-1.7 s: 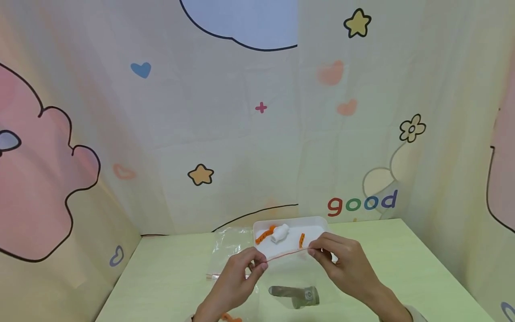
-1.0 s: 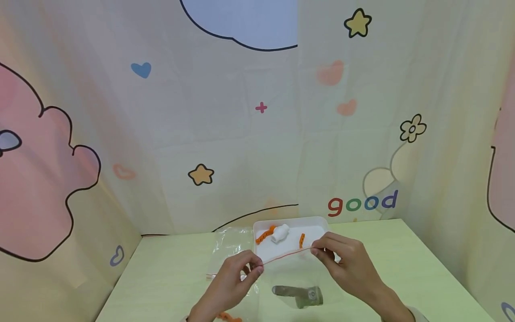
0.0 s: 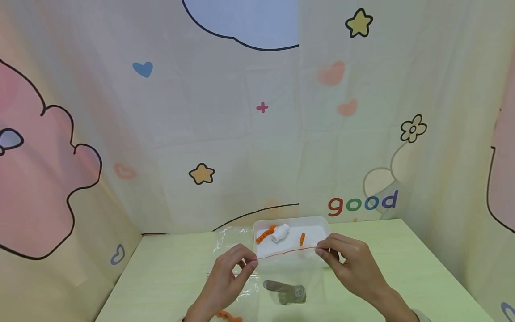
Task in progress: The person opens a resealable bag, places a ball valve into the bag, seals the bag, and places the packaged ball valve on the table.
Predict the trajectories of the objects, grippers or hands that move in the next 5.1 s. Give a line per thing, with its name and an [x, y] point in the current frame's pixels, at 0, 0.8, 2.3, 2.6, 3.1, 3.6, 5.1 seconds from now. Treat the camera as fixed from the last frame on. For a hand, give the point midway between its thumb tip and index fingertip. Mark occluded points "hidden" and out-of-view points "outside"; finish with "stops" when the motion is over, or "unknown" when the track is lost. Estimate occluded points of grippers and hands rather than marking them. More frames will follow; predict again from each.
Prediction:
clear zip bag with gray ball valve: [289, 279] [293, 307] [290, 304] [287, 301] stops
left hand: [259, 257] [263, 281] [262, 287] [262, 282] [262, 274] [260, 268] [237, 259]
right hand: [315, 248] [323, 278] [313, 273] [308, 266] [305, 262] [304, 257] [300, 271]

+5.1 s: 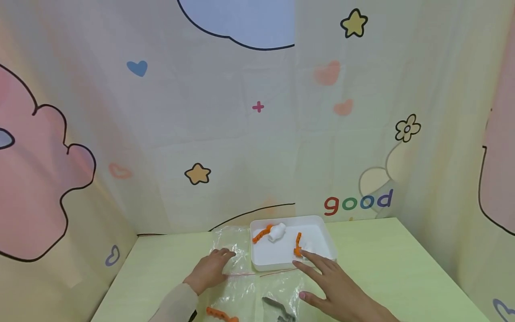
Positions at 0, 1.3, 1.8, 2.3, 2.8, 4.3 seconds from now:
clear zip bag with red seal: [230, 250] [230, 244] [236, 237] [251, 231] [264, 234] [269, 240]
left hand: [234, 258] [230, 241] [240, 225] [256, 222] [271, 230] [263, 238]
right hand: [296, 271] [294, 258] [280, 237] [271, 229] [275, 225] [291, 237]

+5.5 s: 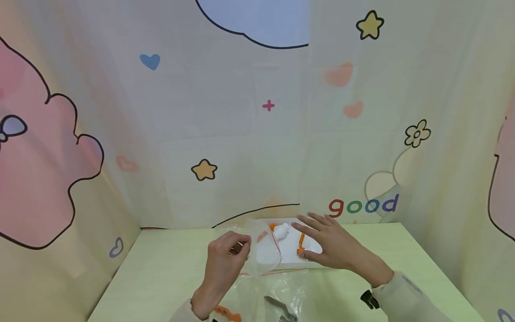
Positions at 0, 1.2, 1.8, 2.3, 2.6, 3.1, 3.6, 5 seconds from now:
clear zip bag with red seal: [257, 248] [259, 252] [260, 253] [259, 252] [259, 252] [260, 253] [261, 255] [264, 261]
white ball valve with orange handle: [303, 249] [303, 249] [306, 250] [306, 251] [307, 249] [306, 230] [317, 234] [319, 210]
left hand: [252, 238] [256, 241] [256, 242] [255, 242] [256, 242] [257, 243] [258, 243] [264, 240]
right hand: [296, 234] [295, 226] [298, 235] [298, 237] [297, 233] [299, 224] [307, 221] [312, 204]

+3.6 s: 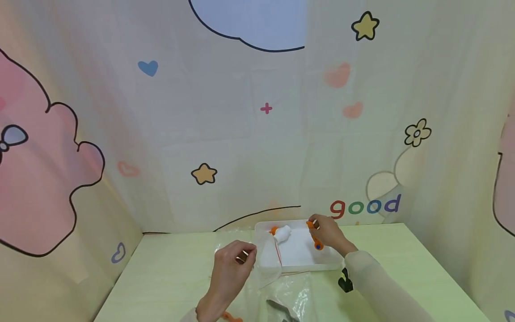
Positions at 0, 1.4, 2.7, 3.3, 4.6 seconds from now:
clear zip bag with red seal: [261, 258] [264, 264] [269, 267] [271, 266] [274, 276]
white ball valve with orange handle: [316, 236] [311, 212] [286, 244] [288, 252] [276, 287]
left hand: [257, 246] [263, 243] [270, 238] [274, 239] [280, 242]
right hand: [307, 223] [311, 206] [292, 242] [287, 249] [284, 265]

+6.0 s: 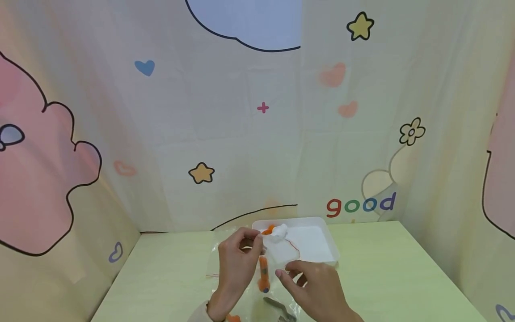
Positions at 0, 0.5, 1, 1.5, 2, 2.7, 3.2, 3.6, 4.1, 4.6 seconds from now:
clear zip bag with red seal: [273, 267] [274, 267] [280, 270] [285, 274] [285, 280] [284, 283] [286, 279] stops
white ball valve with orange handle: [265, 274] [270, 278] [286, 284] [289, 292] [284, 295] [284, 297] [286, 292] stops
left hand: [264, 232] [266, 234] [263, 237] [286, 246] [285, 253] [287, 252] [282, 253] [282, 254] [279, 253] [278, 252]
right hand: [281, 267] [284, 252] [293, 243] [294, 247] [292, 250] [290, 252] [294, 250] stops

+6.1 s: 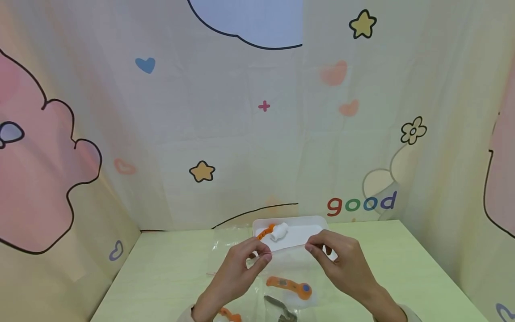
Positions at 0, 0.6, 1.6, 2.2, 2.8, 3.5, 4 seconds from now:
clear zip bag with red seal: [289, 276] [291, 276] [295, 273] [317, 275] [345, 295] [364, 314] [351, 302]
white ball valve with orange handle: [292, 289] [297, 288] [302, 285] [315, 288] [340, 306] outside [349, 317]
left hand: [272, 251] [268, 252] [266, 253] [286, 254] [311, 271] [326, 298] [320, 277]
right hand: [306, 243] [308, 241] [318, 239] [347, 243] [371, 262] [382, 285] [367, 263]

